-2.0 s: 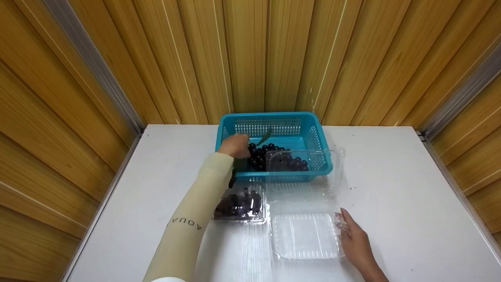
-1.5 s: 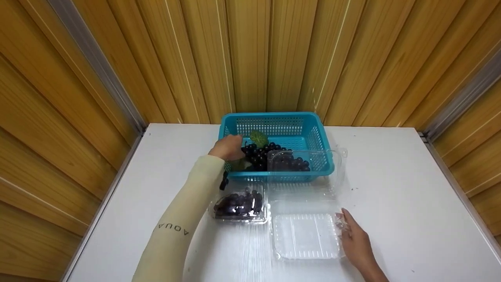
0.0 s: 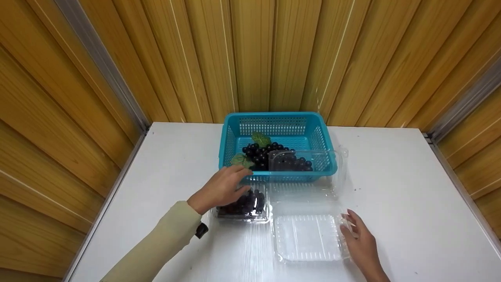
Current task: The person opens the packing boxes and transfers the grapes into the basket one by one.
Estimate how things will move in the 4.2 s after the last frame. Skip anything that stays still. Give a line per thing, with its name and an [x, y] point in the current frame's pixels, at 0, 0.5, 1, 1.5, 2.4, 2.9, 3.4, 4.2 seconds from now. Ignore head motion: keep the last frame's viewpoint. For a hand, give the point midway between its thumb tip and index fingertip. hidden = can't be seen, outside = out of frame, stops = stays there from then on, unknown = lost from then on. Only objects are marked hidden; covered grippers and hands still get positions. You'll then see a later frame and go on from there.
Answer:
left hand: [256, 184] [260, 202] [261, 210] stops
right hand: [349, 218] [351, 222] [353, 224] [359, 223] [334, 214] [323, 213] [313, 214] [295, 221]

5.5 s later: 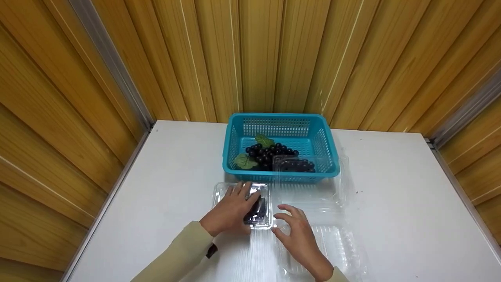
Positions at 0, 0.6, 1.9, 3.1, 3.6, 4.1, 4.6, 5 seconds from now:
left hand: [260, 214] [259, 208] [264, 207] [263, 205] [260, 204] stops
right hand: [276, 226] [272, 226] [269, 226] [267, 220] [270, 219] [272, 217] [271, 218] [266, 226]

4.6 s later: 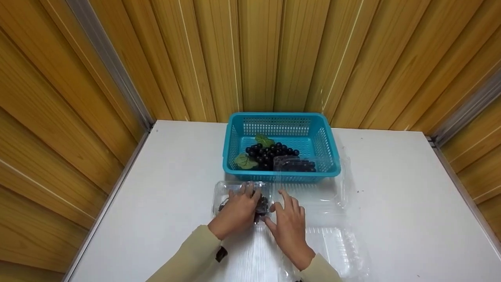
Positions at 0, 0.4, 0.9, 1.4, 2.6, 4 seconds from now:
left hand: [261, 200] [261, 201] [255, 203] [239, 202] [235, 187] [249, 176]
right hand: [271, 218] [267, 226] [268, 228] [270, 227] [269, 229] [268, 234]

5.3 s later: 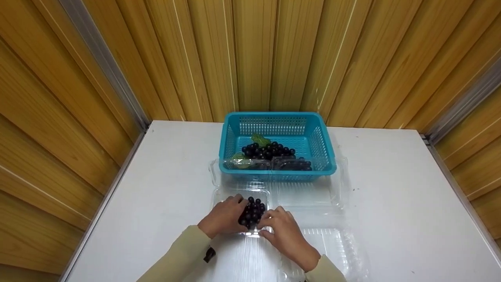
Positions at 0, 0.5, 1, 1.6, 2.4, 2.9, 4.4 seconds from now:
small clear clamshell box: [240, 203] [239, 204] [239, 204] [239, 205] [240, 210] [240, 212] [240, 215]
dark purple grape bunch: [248, 213] [248, 213] [249, 211] [248, 206] [247, 195] [247, 186] [253, 156]
left hand: [253, 219] [255, 219] [255, 217] [249, 211] [248, 200] [248, 191] [254, 158]
right hand: [262, 235] [262, 238] [262, 238] [262, 238] [262, 247] [263, 250] [264, 253]

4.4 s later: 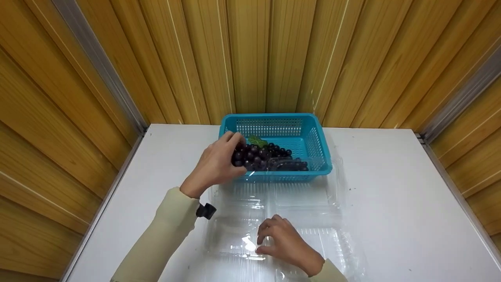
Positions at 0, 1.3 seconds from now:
dark purple grape bunch: [249, 157] [266, 135]
left hand: [250, 159] [267, 137]
right hand: [261, 253] [276, 218]

